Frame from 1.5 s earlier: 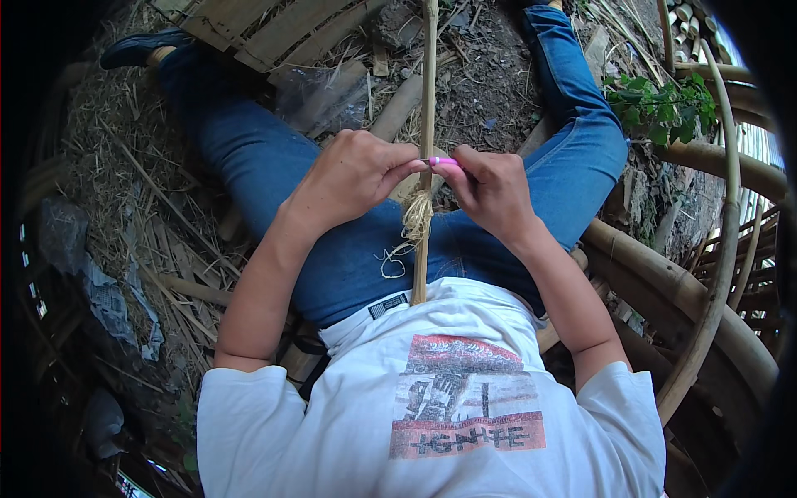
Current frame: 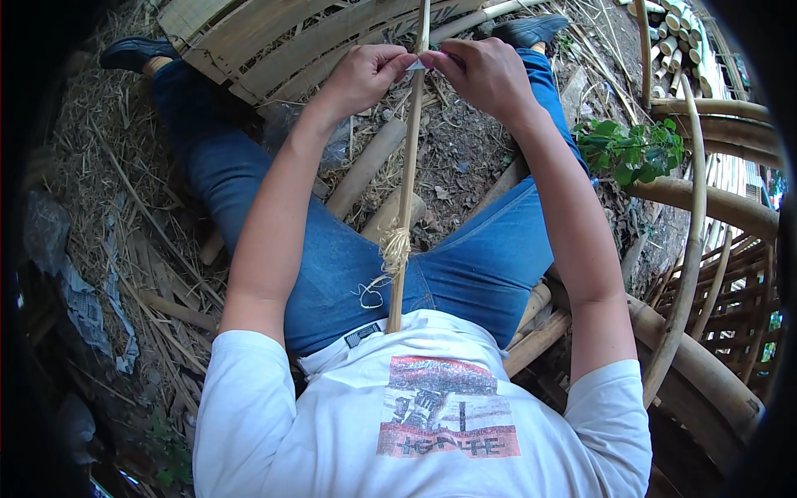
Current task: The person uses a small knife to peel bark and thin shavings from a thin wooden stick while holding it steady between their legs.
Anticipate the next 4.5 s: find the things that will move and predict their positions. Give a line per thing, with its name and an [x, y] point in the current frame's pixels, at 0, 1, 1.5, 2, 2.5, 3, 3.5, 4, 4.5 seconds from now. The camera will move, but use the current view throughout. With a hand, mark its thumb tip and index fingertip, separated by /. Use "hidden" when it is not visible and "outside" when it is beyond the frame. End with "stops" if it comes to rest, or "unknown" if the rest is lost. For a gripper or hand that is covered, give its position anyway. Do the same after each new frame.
small pink-handled knife: [426, 61] [425, 88] [422, 119] [418, 149] [414, 192] [415, 218] [414, 201] [423, 64] [423, 58]
left hand: [413, 56]/[403, 69] [414, 82]/[405, 88] [408, 116]/[402, 119] [406, 149]/[400, 149] [400, 195]/[388, 193] [401, 224]/[401, 220] [395, 207]/[391, 206] [410, 55]/[399, 51] [412, 47]/[402, 45]
right hand: [423, 55]/[444, 57] [423, 80]/[441, 86] [417, 117]/[442, 124] [413, 149]/[439, 154] [410, 195]/[433, 197] [415, 219]/[423, 217] [415, 202]/[424, 197] [425, 63]/[421, 66] [427, 56]/[418, 56]

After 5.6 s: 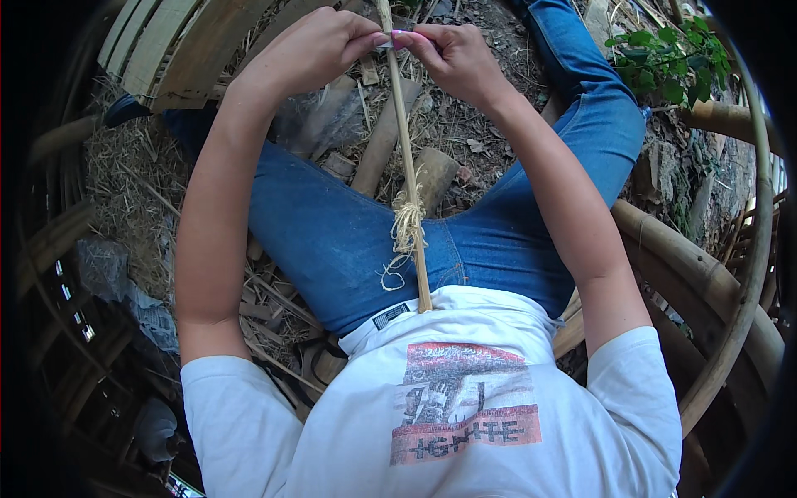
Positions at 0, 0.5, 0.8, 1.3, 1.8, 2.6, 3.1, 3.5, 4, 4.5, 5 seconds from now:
small pink-handled knife: [397, 37] [397, 48] [399, 59] [410, 102] [411, 124] [420, 158] [423, 189] [421, 198] [401, 124] [427, 158] [430, 100]
left hand: [381, 34]/[373, 28] [381, 48]/[365, 50] [382, 62]/[364, 65] [390, 100]/[373, 99] [397, 125]/[373, 129] [401, 163]/[375, 167] [393, 189]/[369, 191] [392, 202]/[370, 205] [383, 133]/[379, 133] [407, 161]/[396, 166] [407, 101]/[397, 103]
right hand: [403, 34]/[393, 34] [400, 49]/[391, 48] [403, 62]/[396, 62] [410, 102]/[405, 101] [413, 124]/[415, 126] [420, 163]/[430, 163] [420, 190]/[437, 193] [420, 201]/[438, 206] [401, 129]/[426, 128] [428, 157]/[440, 159] [438, 100]/[438, 98]

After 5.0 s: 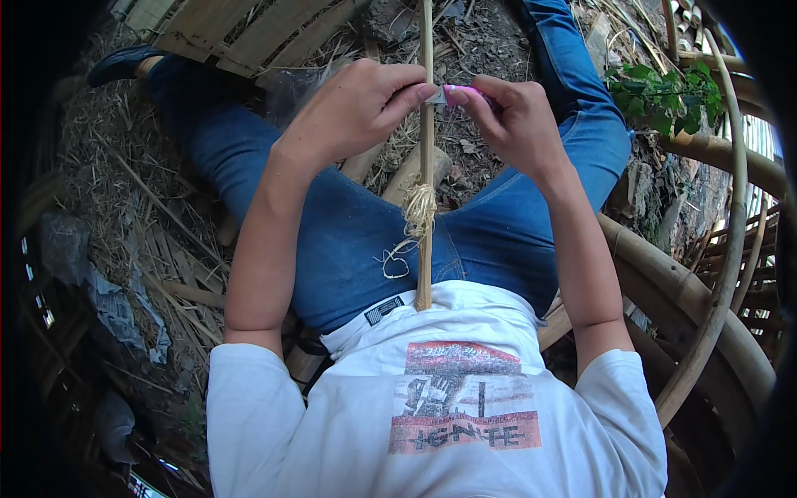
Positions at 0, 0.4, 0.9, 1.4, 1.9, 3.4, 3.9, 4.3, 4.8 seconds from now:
small pink-handled knife: [450, 93] [445, 106] [439, 135] [441, 139] [441, 171] [450, 10] [449, 11] [443, 41] [441, 105]
left hand: [430, 90]/[415, 91] [425, 105]/[419, 100] [422, 134]/[401, 135] [423, 139]/[402, 141] [420, 169]/[403, 177] [434, 7]/[422, 20] [435, 10]/[422, 24] [427, 39]/[414, 45] [421, 102]/[410, 107]
right hand: [457, 95]/[455, 93] [447, 109]/[449, 110] [442, 137]/[444, 137] [445, 141]/[447, 142] [447, 171]/[445, 173] [457, 8]/[453, 7] [458, 6]/[457, 22] [449, 39]/[445, 38] [447, 105]/[444, 105]

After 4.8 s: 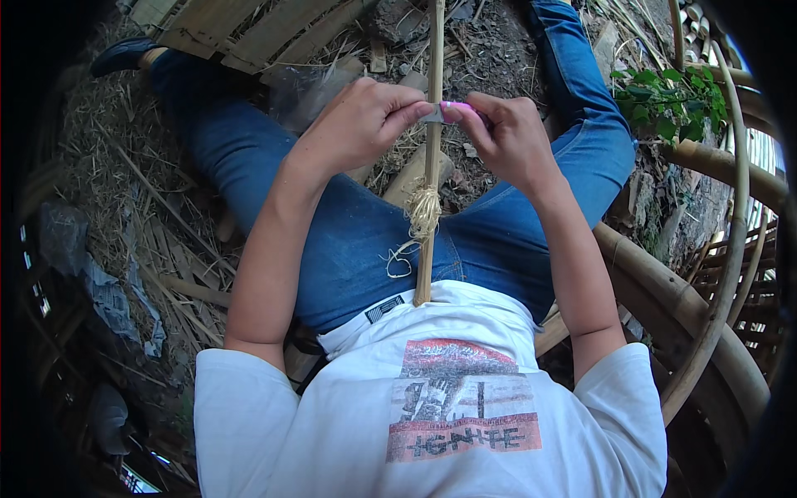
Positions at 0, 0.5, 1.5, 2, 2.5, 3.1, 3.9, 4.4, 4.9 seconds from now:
small pink-handled knife: [447, 110] [451, 139] [453, 9] [450, 46] [452, 129] [446, 35] [447, 12] [448, 18] [447, 49]
left hand: [427, 105]/[415, 110] [432, 139]/[420, 140] [440, 2]/[431, 9] [431, 40]/[425, 39] [433, 125]/[425, 126] [432, 27]/[419, 33] [431, 7]/[432, 7] [432, 9]/[428, 9] [431, 43]/[427, 43]
right hand: [453, 109]/[450, 109] [455, 141]/[456, 144] [459, 5]/[456, 2] [455, 46]/[448, 44] [455, 129]/[452, 131] [445, 30]/[454, 42] [442, 8]/[450, 7] [443, 13]/[451, 10] [444, 46]/[448, 42]

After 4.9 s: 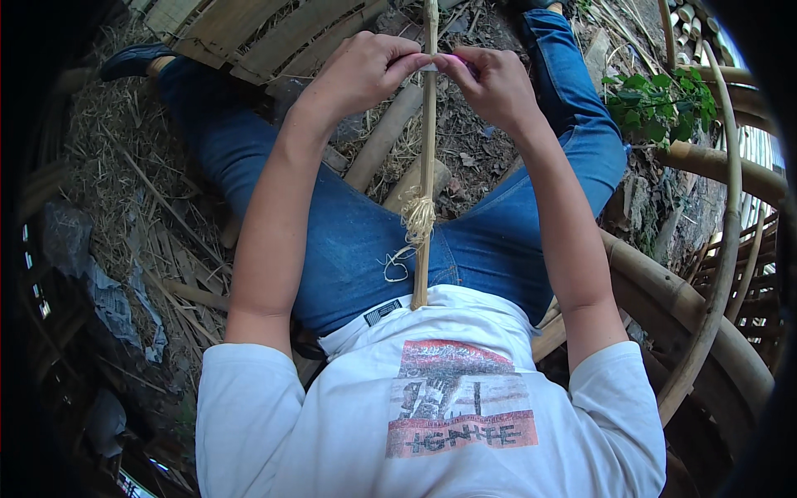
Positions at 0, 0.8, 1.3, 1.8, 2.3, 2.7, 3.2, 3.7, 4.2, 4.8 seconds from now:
small pink-handled knife: [441, 62] [440, 141] [443, 178] [444, 123] [442, 28] [442, 34] [439, 59] [446, 99] [437, 147] [438, 152]
left hand: [425, 56]/[422, 56] [421, 138]/[418, 136] [418, 175]/[415, 176] [428, 116]/[418, 121] [428, 20]/[425, 20] [428, 26]/[427, 25] [428, 54]/[420, 51] [431, 94]/[426, 92] [423, 144]/[416, 147] [422, 149]/[415, 153]
right hand: [438, 59]/[442, 56] [433, 140]/[450, 145] [435, 174]/[444, 182] [440, 118]/[448, 123] [439, 21]/[450, 25] [438, 30]/[448, 30] [438, 57]/[443, 55] [440, 100]/[453, 105] [433, 148]/[450, 153] [436, 151]/[448, 155]

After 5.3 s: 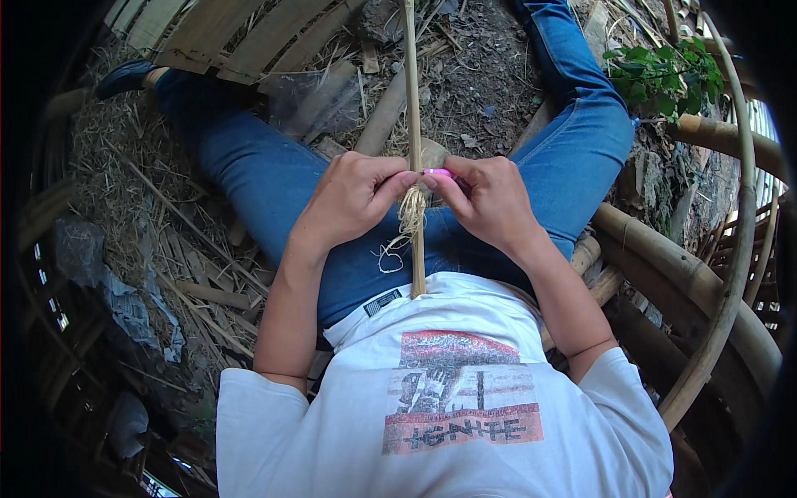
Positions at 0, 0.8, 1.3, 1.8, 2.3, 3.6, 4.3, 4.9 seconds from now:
small pink-handled knife: [431, 174] outside [423, 2] [429, 20] [427, 71] [436, 173] [427, 7] [418, 16]
left hand: [414, 172]/[406, 177] outside/[412, 5] outside/[407, 6] [417, 13]/[420, 21] [413, 64]/[402, 77] [413, 170]/[411, 173] [410, 4]/[402, 12] [398, 15]/[396, 14]
right hand: [427, 175]/[453, 187] outside outside/[434, 1] [429, 16]/[432, 15] [425, 66]/[436, 69] [433, 172]/[443, 180] [424, 6]/[436, 13] [418, 12]/[424, 7]

